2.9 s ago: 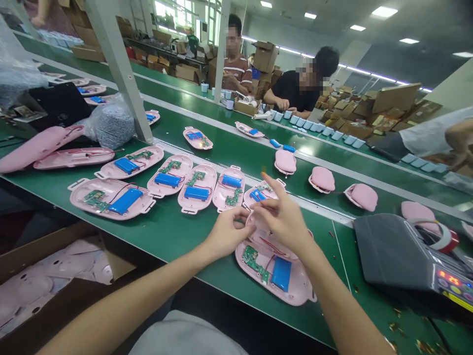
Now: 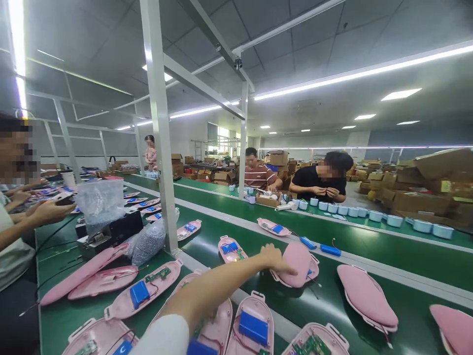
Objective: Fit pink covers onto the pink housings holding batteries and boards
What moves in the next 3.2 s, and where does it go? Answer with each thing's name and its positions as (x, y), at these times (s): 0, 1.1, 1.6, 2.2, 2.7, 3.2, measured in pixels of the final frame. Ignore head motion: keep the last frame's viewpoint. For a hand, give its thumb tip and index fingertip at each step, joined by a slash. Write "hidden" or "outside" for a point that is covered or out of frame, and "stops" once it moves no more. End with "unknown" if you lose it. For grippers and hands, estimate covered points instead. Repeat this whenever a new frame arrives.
pink housing with battery and board: (297, 272) (325, 281) stops
pink oval cover: (296, 262) (324, 270) stops

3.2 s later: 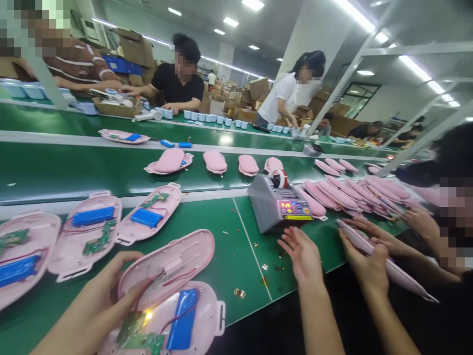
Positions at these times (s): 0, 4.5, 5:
pink oval cover: (167, 268) (150, 168) (150, 168)
pink housing with battery and board: hidden (180, 300) (164, 323)
left hand: (158, 272)/(156, 262) (213, 299)/(214, 275) (163, 293)/(184, 271)

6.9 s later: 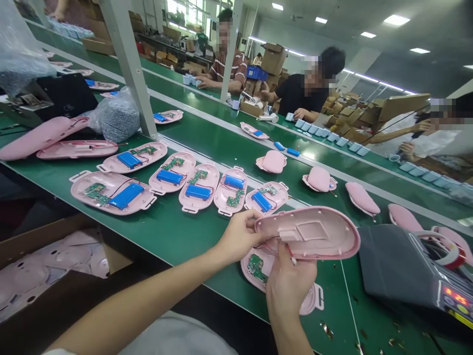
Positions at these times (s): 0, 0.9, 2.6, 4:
pink oval cover: (307, 234) (286, 236) hidden (276, 245)
left hand: (282, 238)/(264, 228) (256, 235)/(261, 233) unknown
right hand: (281, 236)/(298, 227) (293, 223)/(294, 228) (466, 334)/(451, 333) (283, 247)/(270, 238)

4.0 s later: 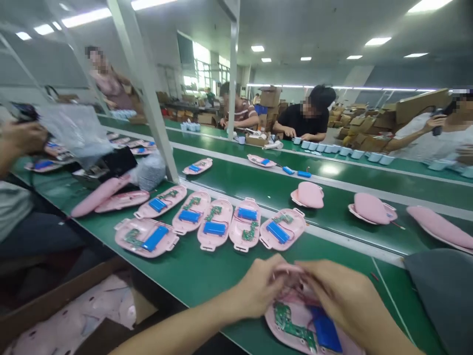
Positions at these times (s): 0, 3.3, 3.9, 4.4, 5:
pink oval cover: (299, 283) (289, 188) stops
pink housing with battery and board: (198, 167) (312, 328) (308, 329) stops
pink oval cover: hidden hidden (330, 286) (305, 286) (295, 276)
left hand: (283, 281)/(294, 275) (293, 289)/(281, 282) (279, 280)/(285, 289) (290, 277)/(295, 284) (287, 270)/(273, 251)

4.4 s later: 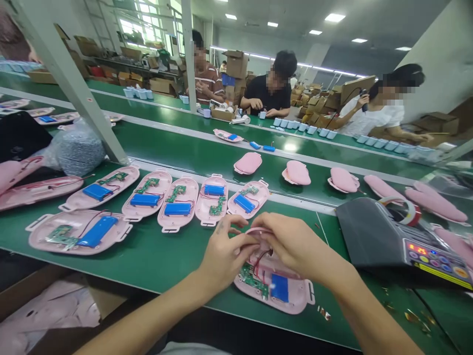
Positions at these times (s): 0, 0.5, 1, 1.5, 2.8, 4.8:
pink oval cover: (268, 247) (260, 240) (256, 241) (262, 241) hidden (231, 151)
pink housing with battery and board: (248, 199) (248, 199) (248, 199) (248, 199) (248, 199) (271, 240)
left hand: (254, 242)/(259, 246) (252, 237)/(240, 222) (250, 233)/(242, 225) (251, 234)/(244, 224) unknown
right hand: (265, 235)/(254, 234) (253, 230)/(250, 228) (373, 253)/(358, 251) (436, 287)/(430, 294) unknown

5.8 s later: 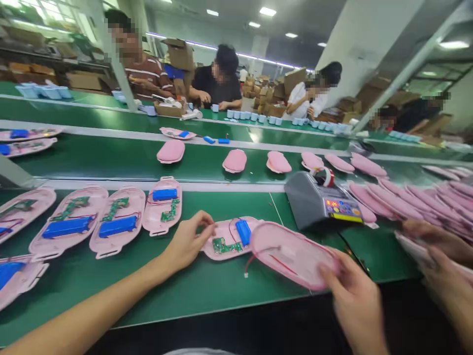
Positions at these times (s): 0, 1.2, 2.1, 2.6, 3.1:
pink oval cover: hidden (230, 209) (224, 215) stops
left hand: (215, 227)/(214, 229) (200, 219)/(202, 205) (200, 218)/(202, 211) (206, 215)/(201, 215) (203, 213)/(206, 211)

